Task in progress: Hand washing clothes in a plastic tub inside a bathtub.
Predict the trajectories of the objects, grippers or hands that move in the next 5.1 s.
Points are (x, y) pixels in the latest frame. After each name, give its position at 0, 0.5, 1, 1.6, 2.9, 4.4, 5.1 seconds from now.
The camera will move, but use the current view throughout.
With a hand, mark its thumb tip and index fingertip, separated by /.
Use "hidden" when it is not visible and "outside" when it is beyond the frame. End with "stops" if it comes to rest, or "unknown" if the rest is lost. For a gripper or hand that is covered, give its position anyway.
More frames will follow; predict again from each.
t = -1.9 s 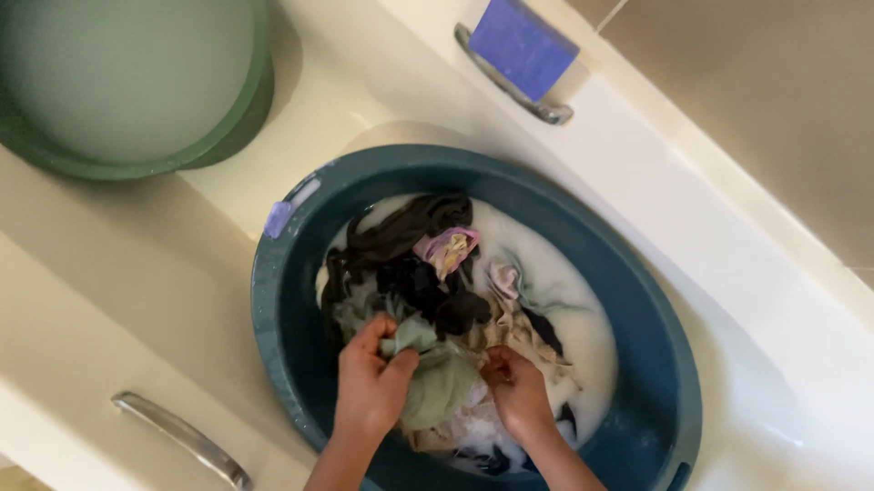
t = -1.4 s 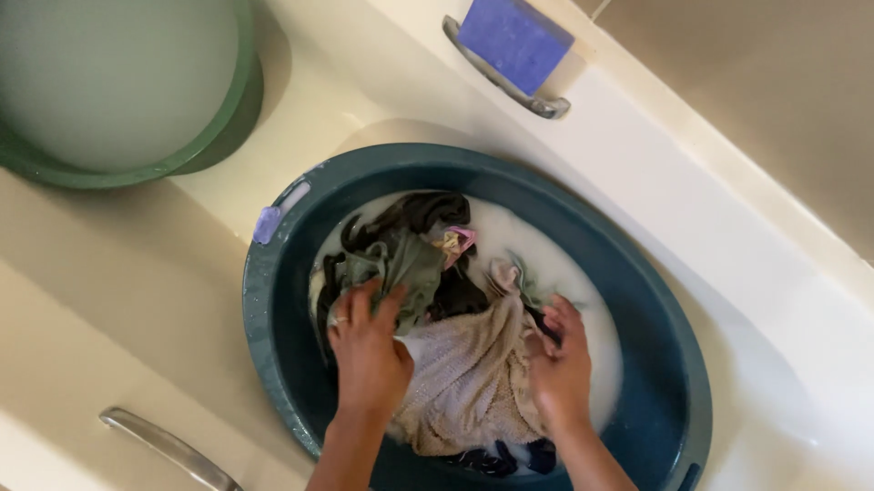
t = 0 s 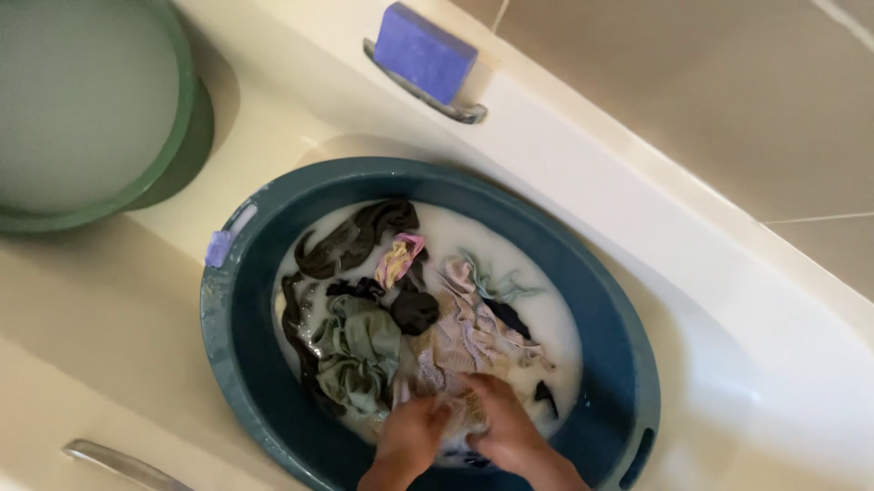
lilac-beige knitted cloth: (467, 357) (451, 395) (545, 292) (466, 331) (472, 386) (451, 419) (451, 419)
pastel pink garment with ears: hidden hidden hidden hidden (471, 293) (462, 453) (457, 406)
left hand: (447, 413)/(439, 417) (450, 405)/(451, 411) (415, 328)/(423, 295) (419, 344)/(412, 336) (452, 377)/(456, 375) outside/(471, 448) (412, 327)/(416, 321)
right hand: (472, 439)/(463, 371) (430, 421)/(442, 393) (646, 255)/(635, 260) (437, 415)/(449, 383) (470, 268)/(496, 239) (508, 383)/(483, 375) (537, 393)/(527, 386)

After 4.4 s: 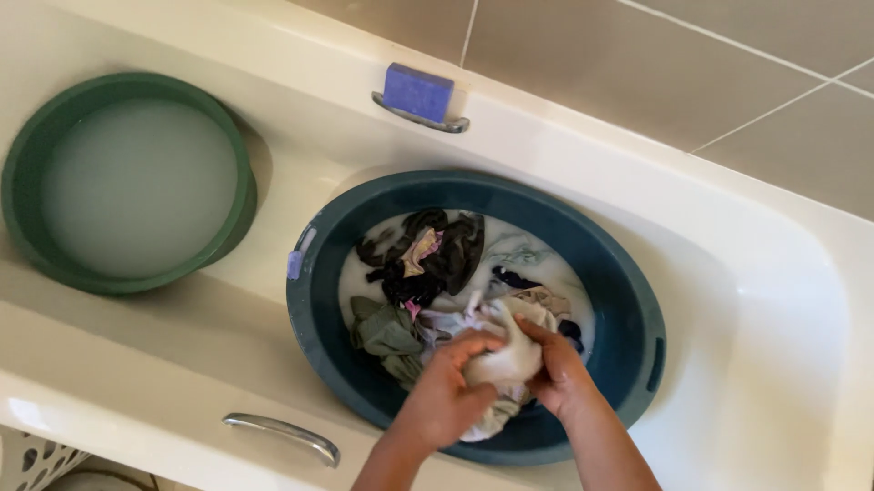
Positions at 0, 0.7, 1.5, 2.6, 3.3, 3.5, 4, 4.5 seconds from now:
sage green garment: (386, 336) (386, 336) (386, 336) (386, 336) (404, 321) (410, 323) (464, 259) (415, 285)
pastel pink garment with ears: (498, 355) (488, 330) (541, 345) (533, 297) (545, 291) stops
left hand: (492, 388)/(504, 350) (445, 284)/(446, 284) (559, 367)/(564, 325) (487, 338)/(483, 318) (396, 314)/(382, 295) (417, 341)/(399, 311) (475, 287)/(473, 269) (372, 307)/(353, 285)
right hand: (525, 319)/(506, 323) (549, 323)/(542, 323) (555, 355)/(553, 344) (514, 329)/(516, 293) (448, 318)/(443, 312) (449, 321)/(444, 314) (497, 249)/(477, 254) (461, 302)/(466, 267)

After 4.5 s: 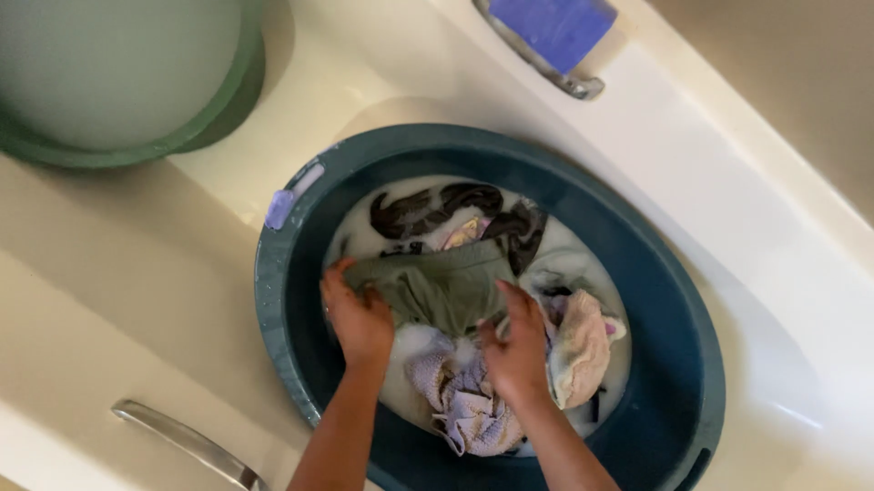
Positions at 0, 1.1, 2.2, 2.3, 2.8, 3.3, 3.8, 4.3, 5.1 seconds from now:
large purple soap bar: (553, 27) (553, 27) (553, 27) (553, 27) (553, 27) (553, 27) (553, 27) outside outside
sage green garment: (434, 286) (394, 274) (376, 311) stops
lilac-beige knitted cloth: (464, 402) (470, 393) (487, 396) stops
blue-grey garment: hidden hidden (490, 306) (481, 303) (538, 275) (493, 329) (538, 250) (534, 204) (523, 209)
left hand: (368, 293)/(352, 258) (339, 274)/(338, 274) (458, 328)/(432, 284) (494, 315)/(489, 290) (568, 302)/(480, 234) (443, 297)/(455, 271) (512, 259)/(510, 237) (597, 32)/outside outside
right hand: (482, 321)/(500, 278) (454, 368)/(446, 336) (567, 304)/(571, 298) (544, 326)/(545, 309) (517, 356)/(516, 305) (573, 326)/(548, 310) (562, 245)/(570, 253) (596, 136)/(595, 133) (573, 157)/(573, 157)

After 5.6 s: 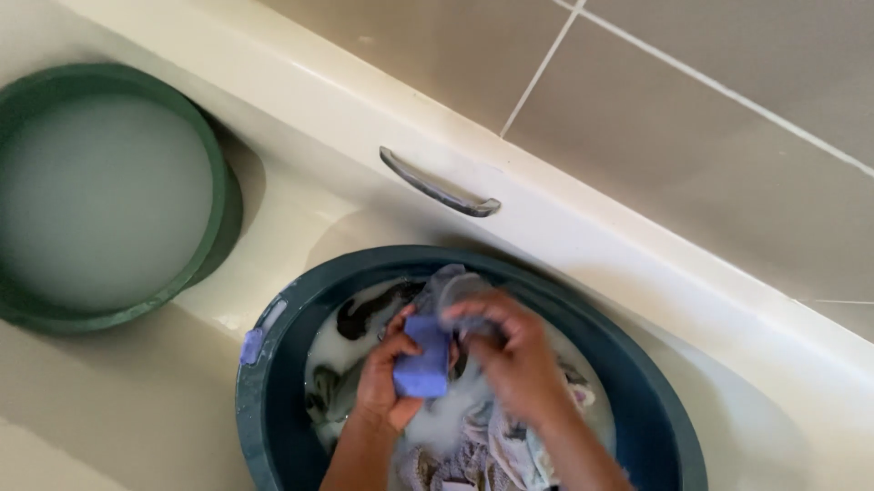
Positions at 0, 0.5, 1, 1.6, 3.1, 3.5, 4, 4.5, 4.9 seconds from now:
large purple soap bar: (423, 357) (395, 438) (411, 402) (412, 390) outside (404, 447) (399, 413) (467, 418) (502, 436)
sage green garment: (335, 391) (335, 391) (335, 391) (335, 391) (420, 429) (417, 430) (407, 456) (350, 454) (386, 441)
blue-grey garment: (457, 303) (422, 380) (439, 360) (442, 383) (431, 343) stops
left hand: (415, 345)/(418, 307) (411, 395)/(412, 359) (438, 407)/(406, 372) (413, 401)/(398, 359) outside/(424, 461) (424, 425)/(409, 404) (423, 393)/(406, 372) (479, 430)/(446, 371) (521, 465)/(477, 404)
right hand: (472, 338)/(458, 306) (486, 392)/(474, 386) (479, 384)/(486, 360) (475, 465)/(481, 454) (463, 421)/(450, 373) outside/(433, 471) (436, 466)/(438, 457) (490, 419)/(431, 400) (486, 395)/(458, 397)

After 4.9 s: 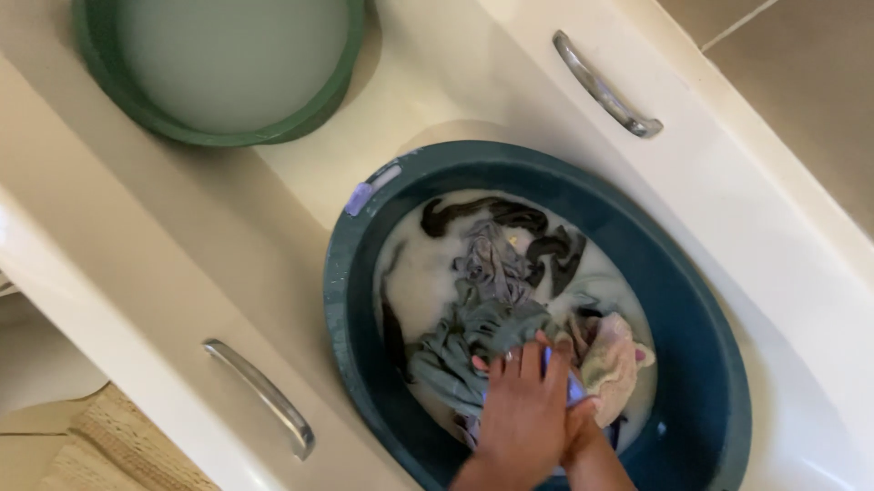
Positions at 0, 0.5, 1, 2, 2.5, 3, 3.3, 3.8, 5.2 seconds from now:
large purple soap bar: (563, 379) (561, 402) (543, 380) (506, 238) (597, 140) (615, 123) stops
sage green garment: (471, 348) (463, 359) (448, 361) (545, 349) (569, 330) (594, 322) (529, 349) (472, 355) (481, 368)
left hand: (589, 405)/(549, 343) (554, 407)/(548, 358) (554, 392)/(527, 339) (533, 243)/(505, 217) (631, 129)/(565, 125) (587, 262)/(586, 264) (533, 308)/(509, 334) (470, 314)/(467, 314) (449, 311)/(439, 308)
right hand: (551, 339)/(519, 336) (586, 401)/(556, 349) (561, 395)/(531, 361) (596, 345)/(577, 314) (610, 342)/(605, 328) (652, 322)/(601, 290) (540, 345)/(522, 351) (485, 341)/(488, 345) (530, 352)/(495, 360)

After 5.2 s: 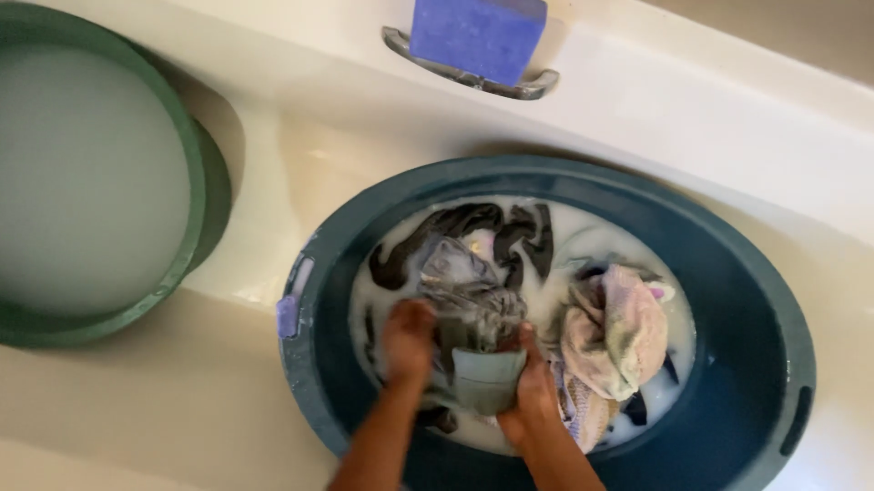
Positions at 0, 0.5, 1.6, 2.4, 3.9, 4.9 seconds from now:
sage green garment: (481, 366) (479, 369) (492, 374) (495, 365) (475, 366) (458, 376)
left hand: (429, 312)/(418, 312) (462, 338)/(480, 345) (500, 365)/(497, 367) (467, 353)/(479, 332) (488, 352)/(486, 348) (421, 311)/(405, 307)
right hand: (522, 324)/(494, 343) (527, 311)/(524, 325) (516, 366)/(498, 361) (537, 324)/(521, 320) (494, 323)/(472, 340) (492, 332)/(478, 351)

